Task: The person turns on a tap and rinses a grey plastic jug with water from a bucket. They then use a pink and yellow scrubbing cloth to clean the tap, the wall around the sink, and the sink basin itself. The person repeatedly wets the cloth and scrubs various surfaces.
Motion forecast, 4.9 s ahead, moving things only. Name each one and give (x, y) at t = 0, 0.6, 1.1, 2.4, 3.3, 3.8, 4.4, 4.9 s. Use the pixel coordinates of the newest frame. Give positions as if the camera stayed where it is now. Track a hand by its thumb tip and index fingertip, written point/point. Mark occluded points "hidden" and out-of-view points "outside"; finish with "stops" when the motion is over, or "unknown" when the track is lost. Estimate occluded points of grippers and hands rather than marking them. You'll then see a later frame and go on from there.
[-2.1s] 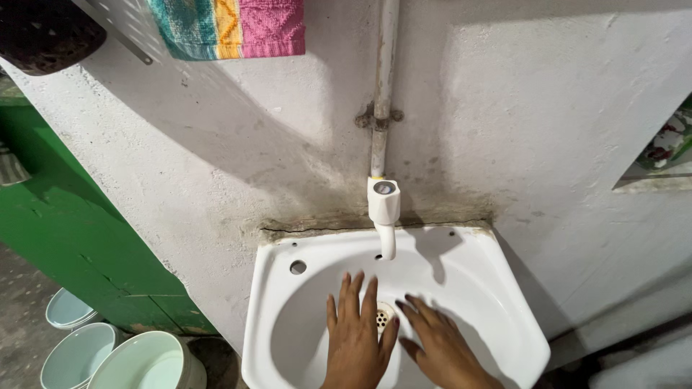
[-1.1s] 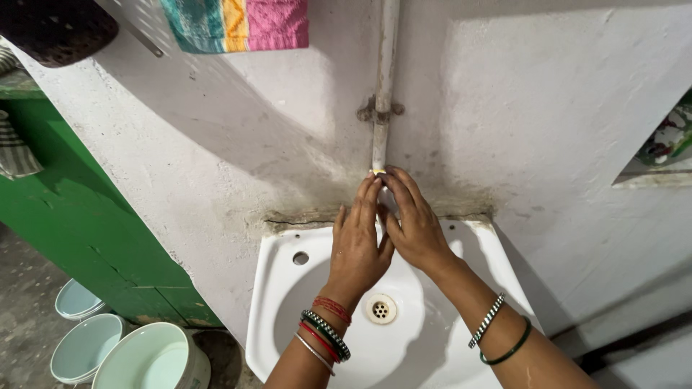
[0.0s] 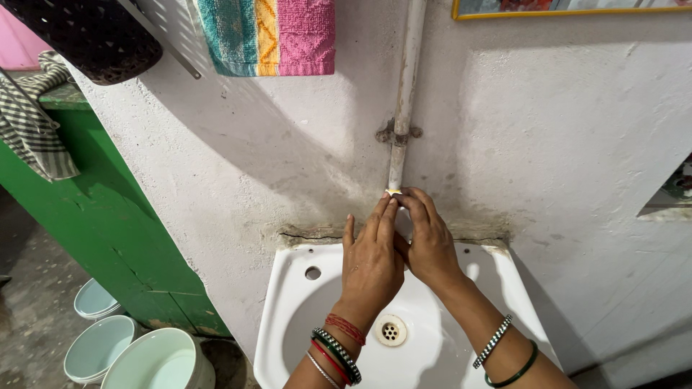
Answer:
left hand: (391, 247)/(391, 198) (387, 247)/(389, 200) (388, 248)/(390, 200) outside unknown
right hand: (387, 232)/(400, 196) (384, 232)/(398, 197) (389, 234)/(400, 194) outside unknown

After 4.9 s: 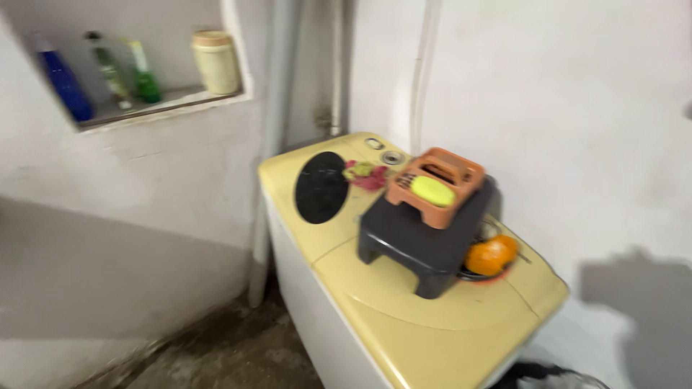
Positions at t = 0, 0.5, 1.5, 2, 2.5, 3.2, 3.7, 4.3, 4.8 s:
right hand: (443, 377)/(441, 370) outside outside outside outside outside outside outside outside

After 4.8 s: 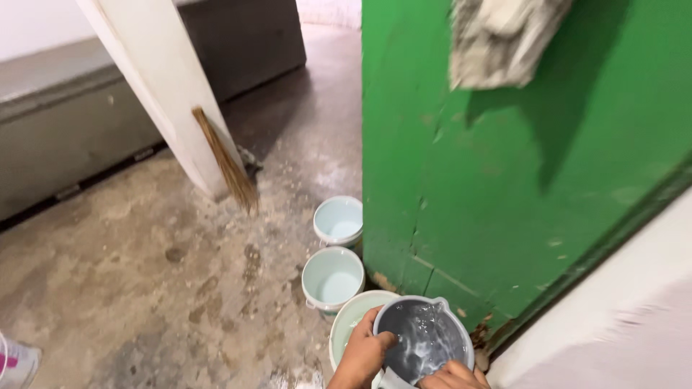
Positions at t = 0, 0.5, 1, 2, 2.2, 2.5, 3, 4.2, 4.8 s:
grey plastic jug: (423, 343) outside hidden hidden hidden hidden hidden hidden hidden
left hand: (393, 337)/(394, 310) outside unknown
right hand: outside/(426, 382) outside unknown

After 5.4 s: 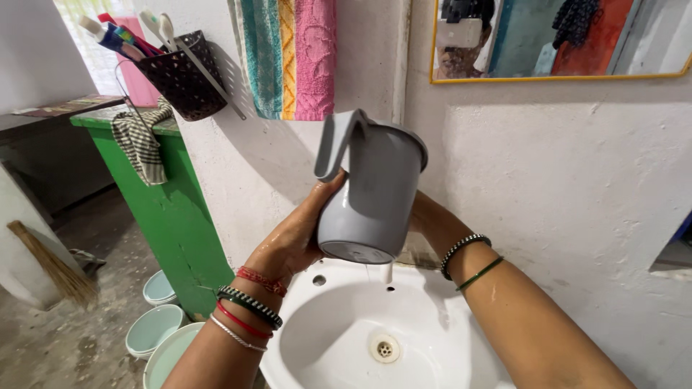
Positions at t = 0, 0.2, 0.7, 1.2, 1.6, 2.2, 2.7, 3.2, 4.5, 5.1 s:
grey plastic jug: (370, 190) (366, 198) (372, 284) (375, 326) (485, 380) outside outside outside outside outside
left hand: (336, 176)/(351, 192) (335, 187)/(356, 198) (370, 299)/(354, 253) (385, 363)/(349, 289) outside/(442, 321) outside outside outside outside outside
right hand: (371, 191)/(363, 199) (383, 187)/(374, 197) (422, 226)/(403, 234) (444, 303)/(423, 295) (550, 350)/(522, 339) outside outside outside outside outside

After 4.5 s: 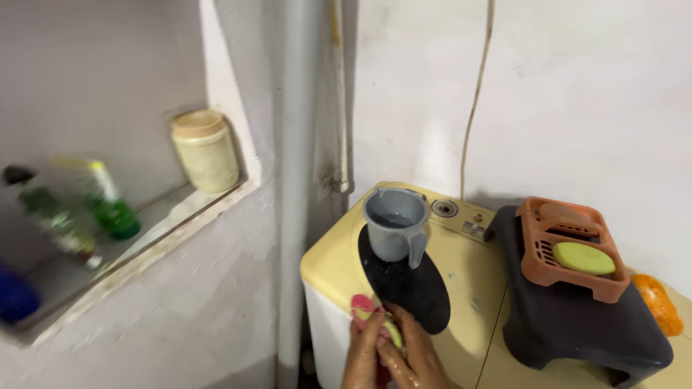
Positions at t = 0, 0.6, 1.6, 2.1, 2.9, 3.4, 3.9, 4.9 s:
pink and yellow scrubbing cloth: (377, 322) outside outside outside outside outside hidden hidden
left hand: (375, 312)/(376, 306) outside outside outside outside outside unknown
right hand: (383, 339)/(392, 305) outside outside outside outside outside unknown

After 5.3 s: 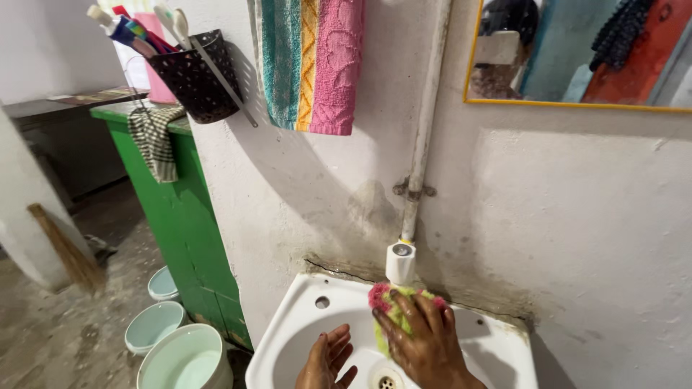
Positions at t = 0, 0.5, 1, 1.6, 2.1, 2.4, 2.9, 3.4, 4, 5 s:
pink and yellow scrubbing cloth: (400, 311) (379, 314) (364, 256) (409, 302) (431, 296) (432, 290) (371, 365) (336, 290) (294, 310) (467, 354)
white plastic tap knob: (401, 260) (401, 260) (401, 260) (401, 260) (385, 276) (383, 276) (387, 270) stops
left hand: (320, 334)/(346, 326) (307, 316)/(334, 314) (331, 284)/(359, 281) (379, 262)/(391, 254) (379, 265)/(394, 257) (386, 285)/(393, 260) (341, 296)/(356, 298) (302, 299)/(302, 288) (264, 299)/(272, 291) (433, 388)/(426, 340)
right hand: (386, 344)/(376, 310) (343, 333)/(347, 297) (351, 283)/(344, 255) (420, 283)/(416, 266) (462, 277)/(443, 266) (458, 276)/(441, 264) (364, 352)/(371, 324) (328, 321)/(318, 298) (290, 334)/(280, 304) (459, 382)/(452, 350)

